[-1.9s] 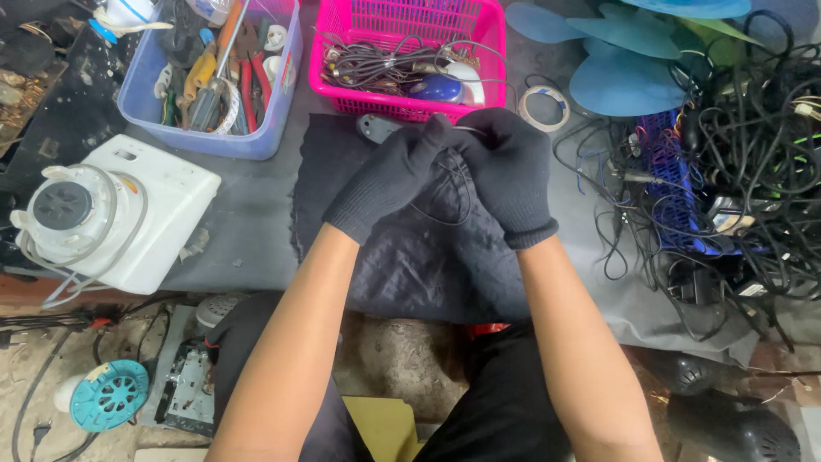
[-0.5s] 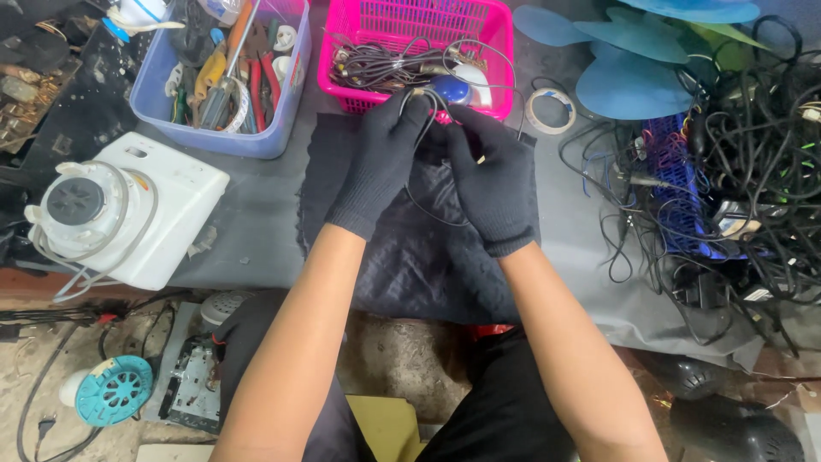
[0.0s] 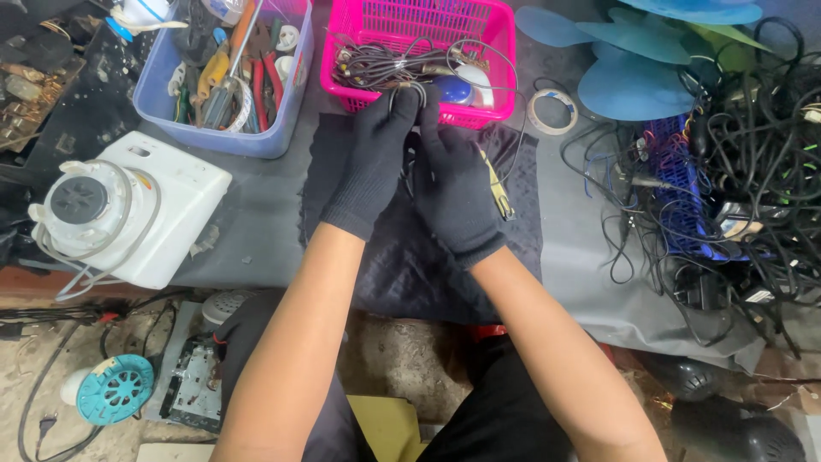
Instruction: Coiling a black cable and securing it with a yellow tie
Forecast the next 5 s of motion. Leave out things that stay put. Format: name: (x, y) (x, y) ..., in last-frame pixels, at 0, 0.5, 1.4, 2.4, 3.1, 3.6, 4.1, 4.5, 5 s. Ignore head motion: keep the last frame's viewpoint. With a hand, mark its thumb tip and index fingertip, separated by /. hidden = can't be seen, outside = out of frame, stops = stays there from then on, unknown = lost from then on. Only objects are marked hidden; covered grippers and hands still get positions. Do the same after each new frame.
thin dark grey USB cable: (410, 122) (392, 135) (394, 174) (419, 157) (419, 160) (437, 151) (442, 158) (445, 155) (449, 157)
left hand: (411, 91)/(431, 99) (363, 73)/(380, 91) (363, 77)/(386, 100) (446, 132)/(438, 118) (477, 149)/(449, 131) (461, 160)/(450, 146) (466, 157)/(469, 147) (469, 157)/(474, 143) (478, 146)/(465, 148)
right hand: (419, 162)/(427, 102) (412, 165)/(404, 126) (403, 199)/(396, 196) (435, 148)/(449, 165) (441, 159)/(448, 157) (445, 141)/(455, 139) (450, 135)/(458, 126) (450, 129)/(459, 118) (439, 153)/(448, 128)

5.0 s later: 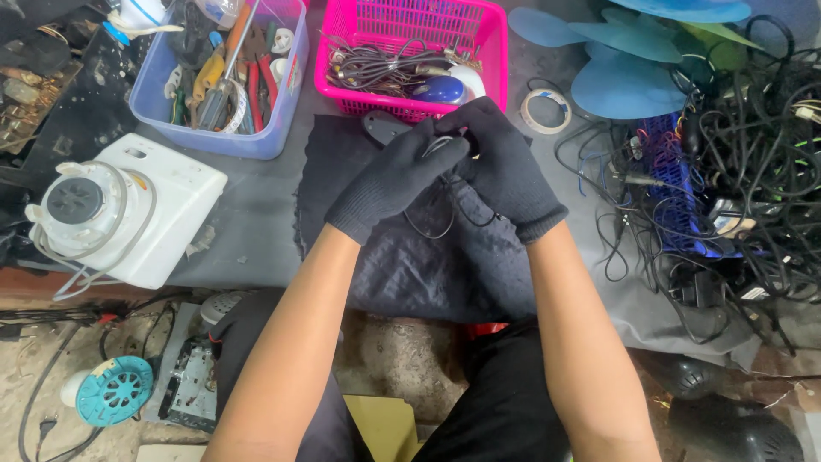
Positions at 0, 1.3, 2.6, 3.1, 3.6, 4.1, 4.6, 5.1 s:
thin dark grey USB cable: (441, 157) (440, 160) (442, 154) (437, 151) (417, 128) (408, 128) (394, 129) (387, 140)
left hand: (469, 146)/(458, 148) (463, 182)/(451, 180) (440, 114)/(418, 152) (419, 116)/(414, 131) (407, 108)/(410, 100) (394, 86)/(418, 95) (368, 73)/(391, 83) (337, 61)/(356, 82)
right hand: (431, 153)/(439, 129) (440, 147)/(442, 139) (455, 118)/(459, 119) (450, 116)/(449, 118) (440, 127)/(438, 115) (437, 133)/(426, 104) (420, 165)/(410, 133) (422, 186)/(415, 175)

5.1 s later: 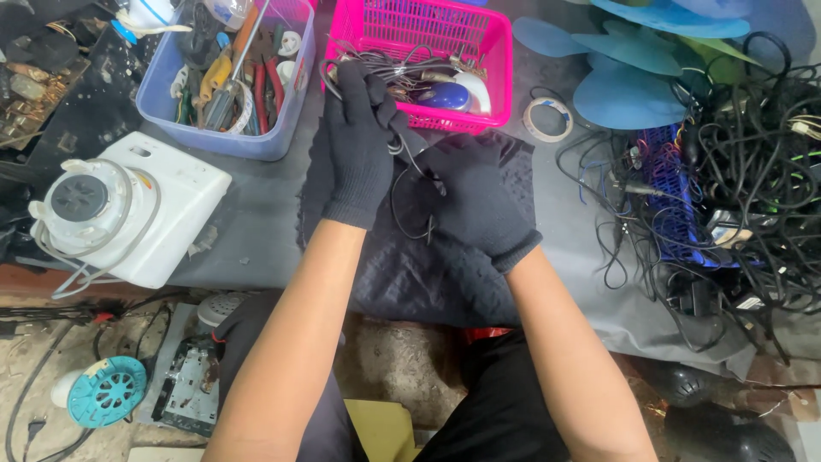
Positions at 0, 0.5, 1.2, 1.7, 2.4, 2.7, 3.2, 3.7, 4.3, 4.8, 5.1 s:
thin dark grey USB cable: (395, 144) (377, 119) (423, 145) (444, 153) (445, 154) (441, 151) (437, 147) (436, 150) (438, 155) (429, 135) (428, 134)
left hand: (349, 65)/(367, 85) (372, 108)/(379, 72) (446, 114)/(417, 106) (471, 150)/(451, 167) (458, 160)/(434, 177) (455, 149)/(432, 176) (457, 125)/(436, 171) (445, 144)/(431, 141) (448, 148)/(447, 133) (431, 141)/(433, 122) (446, 127)/(435, 157)
right hand: (429, 190)/(422, 179) (407, 189)/(422, 187) (442, 182)/(430, 171) (443, 155)/(455, 135) (452, 146)/(467, 118) (479, 128)/(491, 123) (463, 131)/(464, 103) (454, 133)/(459, 127) (456, 118)/(458, 123) (426, 129)/(444, 107) (424, 130)/(440, 116)

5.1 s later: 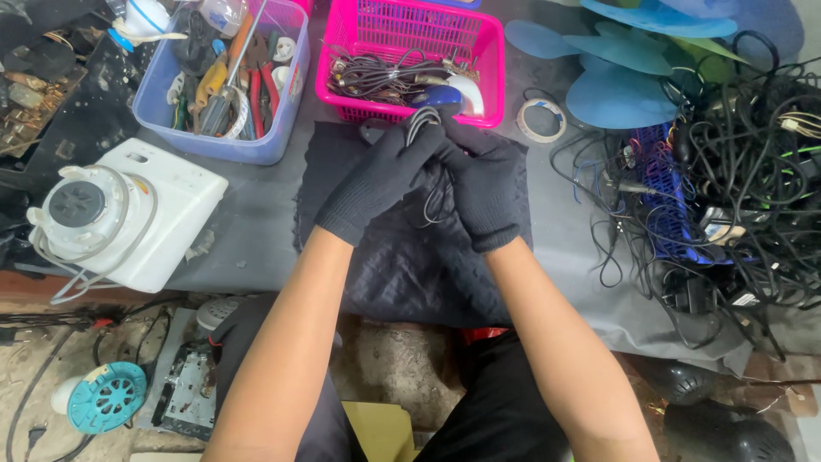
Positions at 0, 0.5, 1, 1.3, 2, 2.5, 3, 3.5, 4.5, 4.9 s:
thin dark grey USB cable: (421, 136) (417, 129) (409, 129) (397, 126) (393, 131) (399, 134) (356, 126) (372, 123) (348, 112) (398, 129)
left hand: (439, 129)/(429, 158) (441, 101)/(446, 118) (431, 81)/(438, 97) (372, 89)/(401, 89) (370, 82)/(400, 94) (386, 89)/(407, 99) (324, 67)/(354, 79) (343, 68)/(373, 81) (344, 65)/(356, 91) (419, 95)/(414, 103)
right hand: (417, 132)/(433, 118) (437, 131)/(438, 114) (425, 138)/(431, 119) (417, 141)/(428, 142) (426, 140)/(433, 100) (440, 122)/(437, 118) (493, 117)/(496, 112) (403, 154)/(396, 142) (400, 196)/(386, 179) (420, 184)/(411, 185)

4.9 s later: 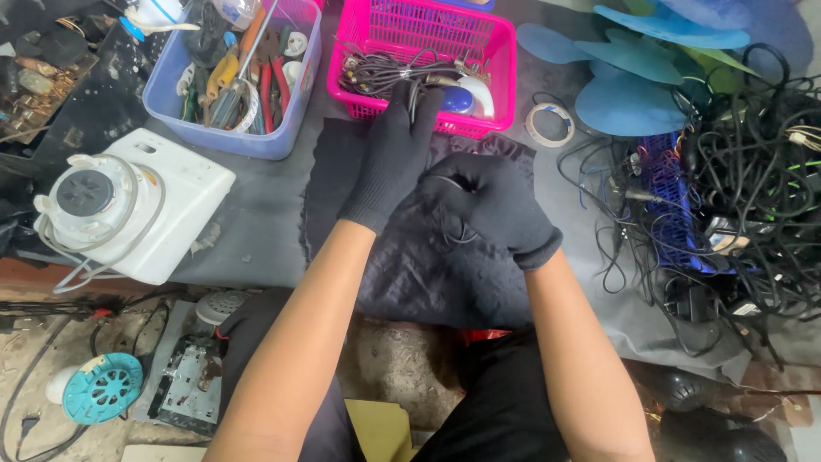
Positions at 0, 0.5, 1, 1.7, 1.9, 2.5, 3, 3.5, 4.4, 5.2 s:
thin dark grey USB cable: (413, 128) (442, 167) (443, 160) (448, 158) (437, 142) (421, 137) (414, 138) (386, 122) (372, 122) (413, 128)
left hand: (436, 95)/(429, 104) (458, 149)/(452, 150) (464, 162)/(449, 173) (457, 151)/(451, 173) (446, 131)/(459, 126) (440, 120)/(420, 106) (443, 98)/(434, 89) (371, 86)/(386, 76) (338, 74)/(349, 78) (440, 110)/(418, 101)
right hand: (434, 184)/(424, 185) (436, 168)/(450, 164) (460, 143)/(468, 129) (474, 121)/(480, 122) (472, 124)/(476, 122) (445, 136)/(446, 127) (428, 148)/(426, 128) (412, 161)/(421, 156) (424, 189)/(403, 156) (438, 167)/(435, 149)

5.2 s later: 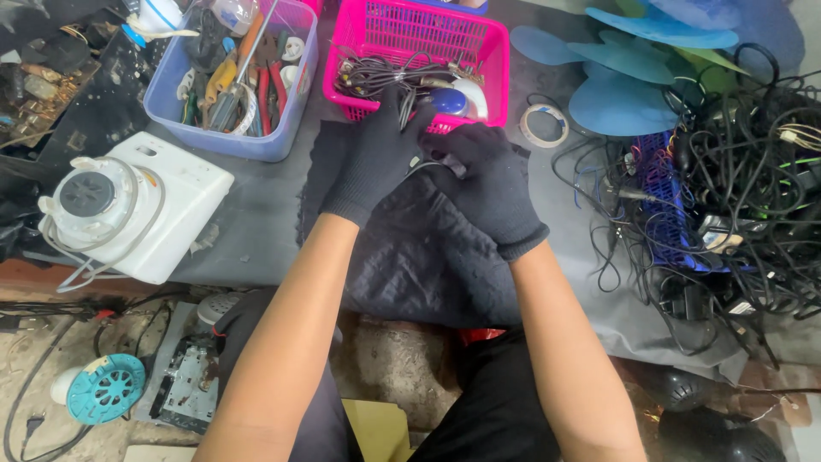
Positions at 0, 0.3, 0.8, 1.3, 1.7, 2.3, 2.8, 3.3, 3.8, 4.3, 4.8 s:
thin dark grey USB cable: (405, 128) (420, 140) (429, 147) (414, 142) (410, 141) (395, 125) (404, 135) (405, 136) (401, 132) (393, 128) (374, 115)
left hand: (432, 110)/(411, 102) (459, 131)/(440, 125) (447, 157)/(428, 163) (429, 144)/(416, 154) (420, 143)/(425, 154) (412, 134)/(411, 124) (418, 150)/(428, 134) (406, 154)/(416, 144) (414, 136)/(416, 108) (412, 120)/(401, 98) (391, 92)/(372, 81)
right hand: (428, 166)/(425, 148) (448, 142)/(460, 130) (445, 136)/(460, 126) (431, 126)/(449, 126) (440, 117)/(439, 129) (448, 119)/(455, 112) (457, 116)/(456, 107) (453, 108)/(453, 105) (426, 127)/(428, 110) (415, 140)/(407, 107) (406, 137)/(401, 144)

